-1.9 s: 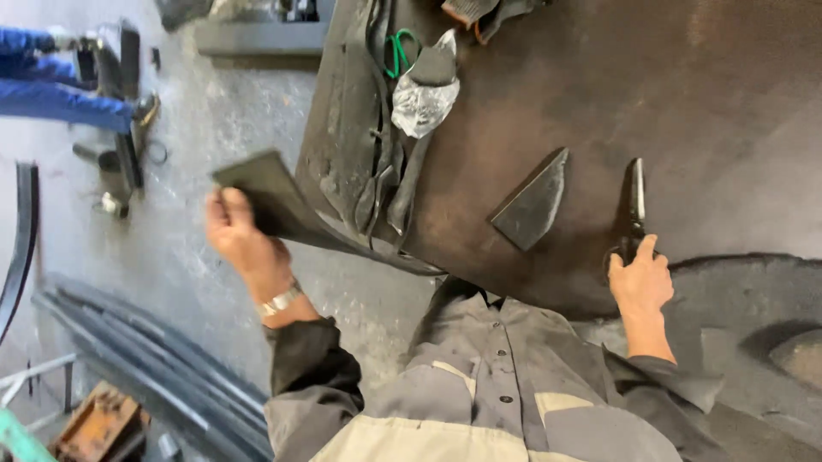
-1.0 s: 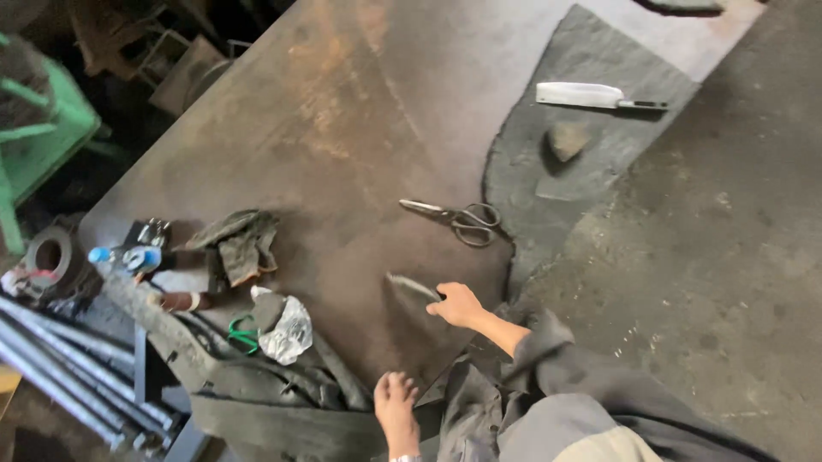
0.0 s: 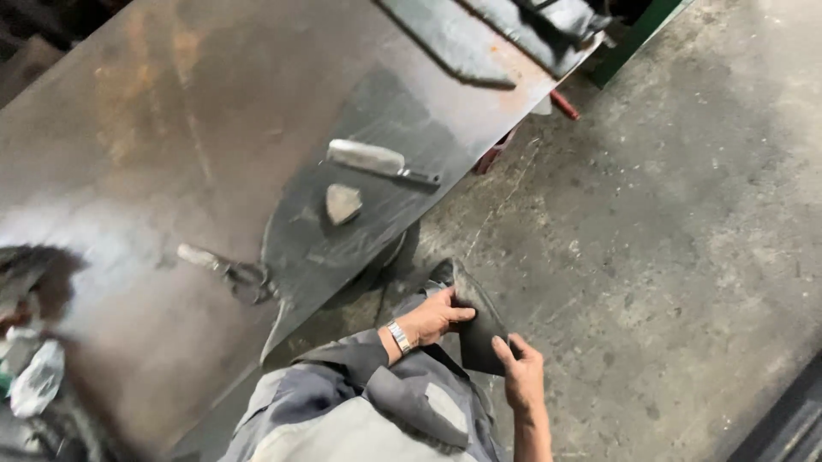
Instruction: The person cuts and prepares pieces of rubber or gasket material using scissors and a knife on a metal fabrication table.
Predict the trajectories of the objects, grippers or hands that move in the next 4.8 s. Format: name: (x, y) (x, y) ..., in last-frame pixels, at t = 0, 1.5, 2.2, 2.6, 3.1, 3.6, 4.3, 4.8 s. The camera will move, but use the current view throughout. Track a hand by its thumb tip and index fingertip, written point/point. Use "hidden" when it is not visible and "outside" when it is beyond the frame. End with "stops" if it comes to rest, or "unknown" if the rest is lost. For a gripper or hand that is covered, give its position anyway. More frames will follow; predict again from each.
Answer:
small triangular rubber piece: (479, 327) (420, 20) (418, 23) outside outside (555, 38) outside outside
long rubber strip: (443, 38) (443, 38) outside outside outside outside outside outside
left hand: (473, 312)/(477, 298) outside/(410, 9) (411, 0)/(393, 19) outside outside/(494, 9) outside outside (444, 18)/(443, 23)
right hand: (496, 343)/(495, 341) (546, 70)/(553, 58) (477, 67)/(485, 59) (478, 3)/(477, 8) outside (599, 41)/(599, 43) outside outside

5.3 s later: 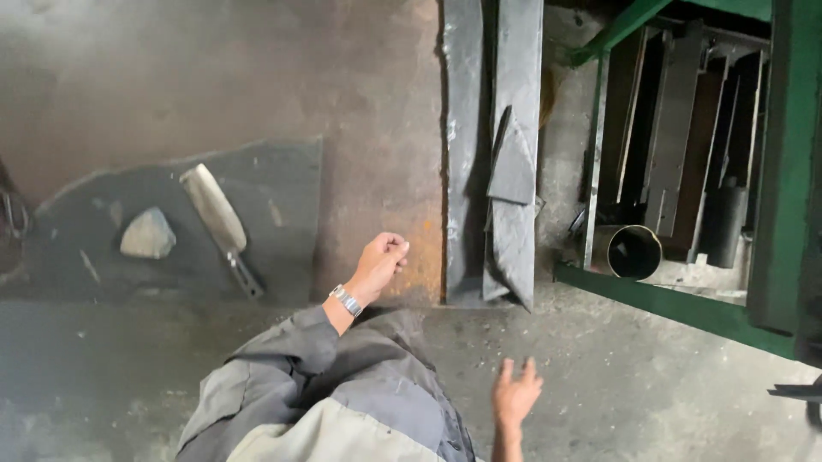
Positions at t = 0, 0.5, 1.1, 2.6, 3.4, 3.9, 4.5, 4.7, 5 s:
left hand: (405, 245)/(404, 246) (403, 385)/(403, 384) (168, 410)/(179, 405) (138, 384)/(148, 384) outside outside/(15, 324) (50, 272)/(79, 275) (40, 266)/(63, 273) (23, 272)/(59, 280)
right hand: (506, 360)/(532, 357) (461, 447)/(479, 437) (356, 382)/(377, 366) (330, 372)/(348, 356) (140, 307)/(156, 286) (182, 334)/(202, 317) (228, 280)/(247, 253) (233, 272)/(245, 250) (270, 255)/(305, 243)

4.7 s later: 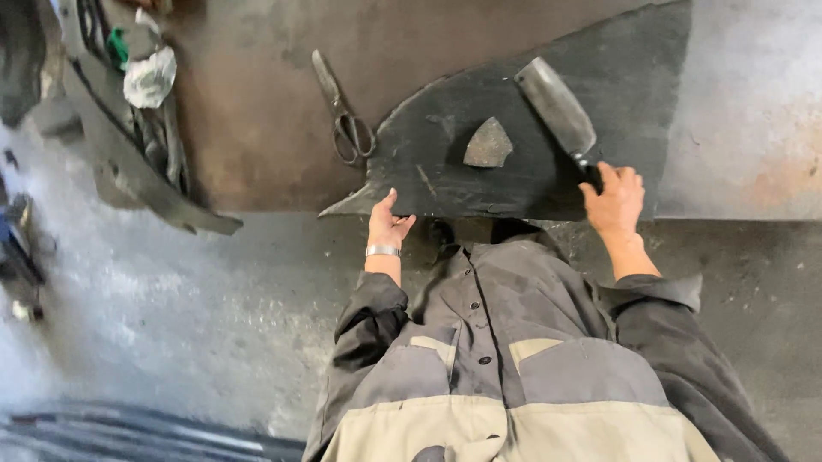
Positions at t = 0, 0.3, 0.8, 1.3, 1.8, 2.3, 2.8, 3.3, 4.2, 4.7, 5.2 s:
large curved rubber sheet: (527, 135) (525, 137) (534, 134) (532, 168) (508, 181) (505, 182) (506, 177) (505, 182) (530, 160) (510, 167) (499, 180)
left hand: (392, 188)/(395, 196) (386, 193)/(394, 202) (403, 191)/(409, 195) (395, 230)/(402, 228) (393, 225)/(406, 219) (391, 226)/(400, 219) (392, 227)/(403, 219) (392, 226)/(404, 215) (387, 229)/(396, 219) (384, 228)/(391, 218) (384, 226)/(397, 215)
right hand: (580, 188)/(598, 164) (620, 169)/(675, 151) (634, 202)/(670, 204) (616, 241)/(640, 240) (607, 234)/(621, 229) (608, 232)/(629, 212) (607, 233)/(633, 209) (622, 223)/(635, 213) (627, 206)/(629, 221) (618, 210)/(615, 220) (623, 233)/(637, 219)

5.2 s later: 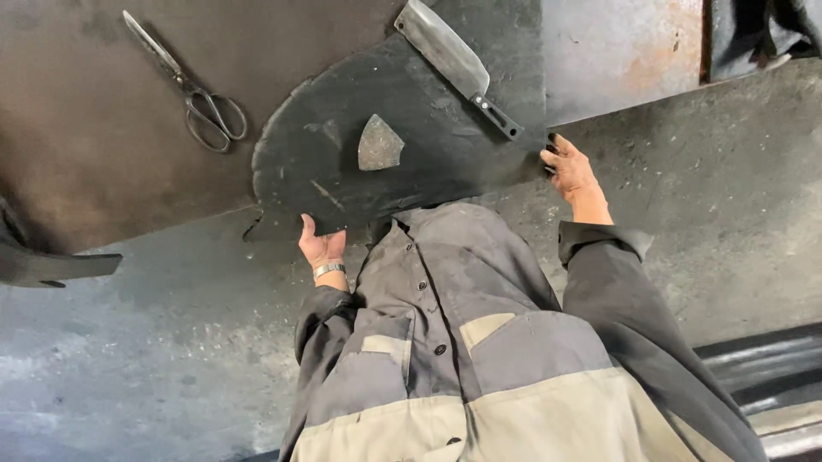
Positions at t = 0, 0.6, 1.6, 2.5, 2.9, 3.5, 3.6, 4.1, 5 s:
large curved rubber sheet: (411, 128) (411, 125) (385, 128) (374, 139) (361, 146) (344, 166) (344, 168) (342, 169) (309, 196)
cleaver with black handle: (452, 60) (452, 60) (445, 50) (380, 110) (345, 140) (324, 134) (326, 124) (355, 93) (244, 217)
gray wedge-shaped stone: (379, 144) (379, 144) (379, 144) (379, 144) (379, 144) (374, 150) (374, 141) (378, 130) (330, 197)
left hand: (303, 212)/(313, 196) (304, 210)/(312, 197) (292, 217)/(300, 202) (285, 214)/(296, 199) (283, 218)/(290, 203) (281, 217)/(290, 201) (282, 218)/(291, 201) (286, 217)/(296, 198) (261, 233)/(283, 211)
right hand: (543, 151)/(552, 133) (535, 132)/(532, 134) (472, 120)/(475, 74) (422, 157)/(414, 137) (389, 184)/(374, 146) (375, 177)/(345, 121) (378, 171)/(348, 115) (387, 155)/(378, 116) (262, 232)/(265, 221)

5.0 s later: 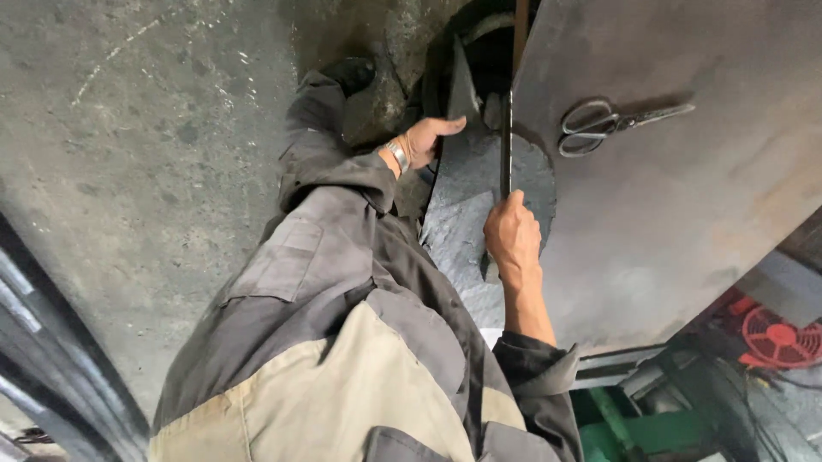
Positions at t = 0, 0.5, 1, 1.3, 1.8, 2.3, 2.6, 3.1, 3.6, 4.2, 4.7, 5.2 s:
large curved rubber sheet: (482, 205) (471, 211) (475, 201) (469, 208) (472, 206) (472, 208) (466, 216) (472, 222) (471, 225) (475, 230) (459, 234) (463, 236)
cleaver with black handle: (507, 151) (496, 110) (497, 158) (490, 142) (493, 152) (482, 166) (488, 174) (482, 192) (477, 213) (473, 219) (472, 204) (465, 214)
left hand: (462, 116)/(458, 125) (462, 109)/(461, 126) (451, 106)/(448, 133) (443, 112)/(444, 131) (433, 114)/(435, 132) (430, 118)/(424, 137) (457, 167)/(439, 173) (450, 160)/(445, 175) (436, 159)/(437, 179) (429, 161)/(434, 179) (447, 206)/(436, 216) (439, 202)/(436, 213)
right hand: (502, 202)/(509, 209) (494, 160)/(502, 167) (491, 208)/(500, 210) (492, 197)/(499, 200) (489, 204)/(495, 208) (481, 215)/(486, 220) (479, 220)/(486, 223) (472, 247)/(480, 249) (470, 259)/(478, 263) (467, 262)/(474, 266) (464, 247)/(473, 248) (460, 256)/(469, 258)

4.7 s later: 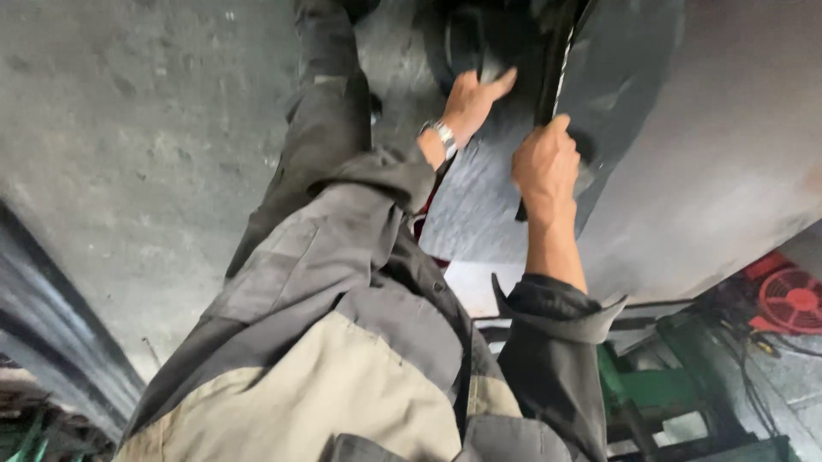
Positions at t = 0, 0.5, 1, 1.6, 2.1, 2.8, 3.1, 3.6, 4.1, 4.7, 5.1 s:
large curved rubber sheet: (520, 128) (522, 133) (517, 153) (514, 158) (510, 168) (523, 183) (511, 176) (512, 186) (511, 196) (504, 201) (505, 198)
cleaver with black handle: (557, 71) (539, 90) (519, 135) (515, 140) (517, 151) (503, 206) (495, 168) (490, 201) (495, 194) (486, 190) (480, 220)
left hand: (512, 81)/(487, 104) (498, 77)/(486, 101) (475, 81)/(471, 104) (458, 85)/(458, 104) (483, 141)/(473, 159) (471, 132)/(467, 145) (459, 138)/(453, 152) (451, 136)/(448, 154) (462, 175)/(444, 175) (457, 184)/(446, 190) (456, 179)/(440, 181)
right hand: (533, 140)/(544, 142) (523, 155)/(534, 159) (507, 194)/(514, 201) (502, 196)/(511, 201) (500, 213)/(509, 214) (489, 257)/(496, 260) (493, 221)/(498, 219) (483, 246)/(488, 247) (480, 241)/(485, 244) (476, 238)/(485, 238) (472, 261)/(476, 262)

